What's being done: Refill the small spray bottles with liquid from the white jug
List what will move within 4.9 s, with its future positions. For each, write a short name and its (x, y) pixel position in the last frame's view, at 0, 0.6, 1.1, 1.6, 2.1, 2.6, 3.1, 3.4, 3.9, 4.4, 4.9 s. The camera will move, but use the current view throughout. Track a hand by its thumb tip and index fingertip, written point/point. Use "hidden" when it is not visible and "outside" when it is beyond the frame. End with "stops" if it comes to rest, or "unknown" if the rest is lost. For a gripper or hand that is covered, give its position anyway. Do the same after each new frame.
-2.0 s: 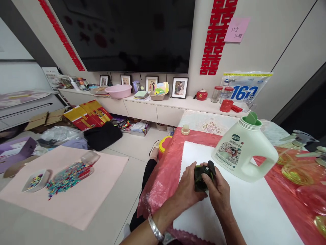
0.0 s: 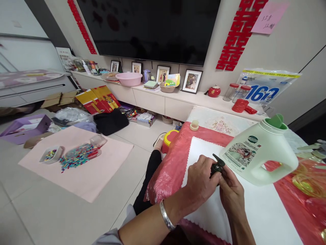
black pump head with tube: (219, 163) (222, 164) (220, 165) (219, 164) (219, 163) (221, 164) (221, 164) (222, 165) (222, 166) (222, 166) (224, 168)

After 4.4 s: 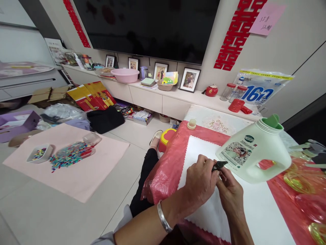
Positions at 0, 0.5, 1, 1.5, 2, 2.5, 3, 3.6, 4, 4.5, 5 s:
round dark green bottle: (214, 171) (215, 173) (208, 177) (234, 185) (290, 206) stops
black pump head with tube: (220, 165) (221, 168) (218, 169) (264, 184) outside outside outside outside stops
left hand: (215, 171)/(215, 166) (213, 170)/(214, 168) (199, 167)/(202, 161) (195, 175)/(194, 166) (194, 177)/(194, 168) (195, 177)/(194, 168) (195, 177)/(194, 168) (194, 178)/(194, 168) (197, 174)/(190, 159) (207, 191)/(208, 166) (204, 187)/(211, 166)
right hand: (213, 174)/(214, 164) (211, 171)/(215, 162) (205, 170)/(210, 165) (239, 181)/(241, 175) (302, 199)/(307, 203) (273, 201)/(307, 202) (276, 205)/(305, 200) (284, 228)/(316, 235) (232, 200)/(237, 187) (236, 205)/(280, 201) (234, 203)/(261, 190)

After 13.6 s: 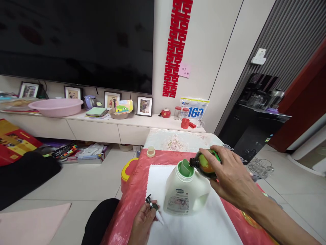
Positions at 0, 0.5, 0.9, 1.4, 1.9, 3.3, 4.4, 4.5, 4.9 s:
round dark green bottle: (208, 163) (207, 163) (206, 163) (205, 162) (205, 162) (207, 157) (204, 152) stops
right hand: (218, 172)/(202, 151) (217, 171)/(199, 152) (217, 172)/(199, 153) (216, 169)/(198, 153) (217, 166)/(197, 153) (210, 159)/(194, 154) (205, 161)/(192, 156) stops

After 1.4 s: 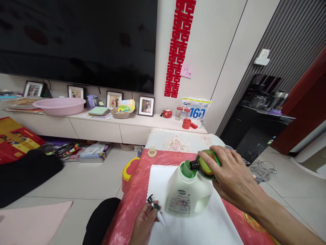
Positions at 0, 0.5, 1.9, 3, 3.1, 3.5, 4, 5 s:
round dark green bottle: (208, 163) (208, 163) (210, 158) (207, 153) (207, 153) (207, 152) (207, 153) outside
black pump head with tube: (154, 204) (154, 204) (154, 205) (154, 205) (154, 205) (154, 205) (153, 205) (148, 198)
left hand: (157, 208)/(156, 202) (157, 208)/(157, 202) (157, 207)/(156, 202) (157, 208)/(157, 202) (157, 208)/(156, 203) (157, 208)/(157, 203) (157, 208)/(157, 202) (151, 198)/(150, 197)
right hand: (219, 170)/(200, 154) (220, 168)/(200, 154) (213, 160)/(197, 155) (208, 162)/(195, 157) (208, 162)/(194, 157) (206, 163)/(193, 155) (208, 162)/(193, 157) outside/(206, 219)

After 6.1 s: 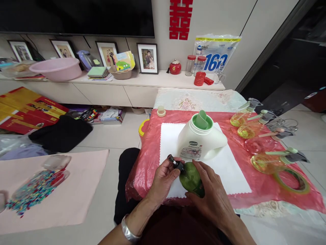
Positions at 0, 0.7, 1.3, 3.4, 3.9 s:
round dark green bottle: (192, 178) (190, 180) (188, 182) (170, 100) (170, 101)
black pump head with tube: (175, 163) (172, 162) (172, 162) (167, 86) (170, 89)
left hand: (181, 170)/(181, 160) (181, 170)/(178, 161) (181, 171)/(177, 159) (167, 93)/(169, 87) (170, 95)/(171, 90)
right hand: (194, 189)/(193, 161) (189, 193)/(192, 163) (184, 194)/(190, 164) unknown

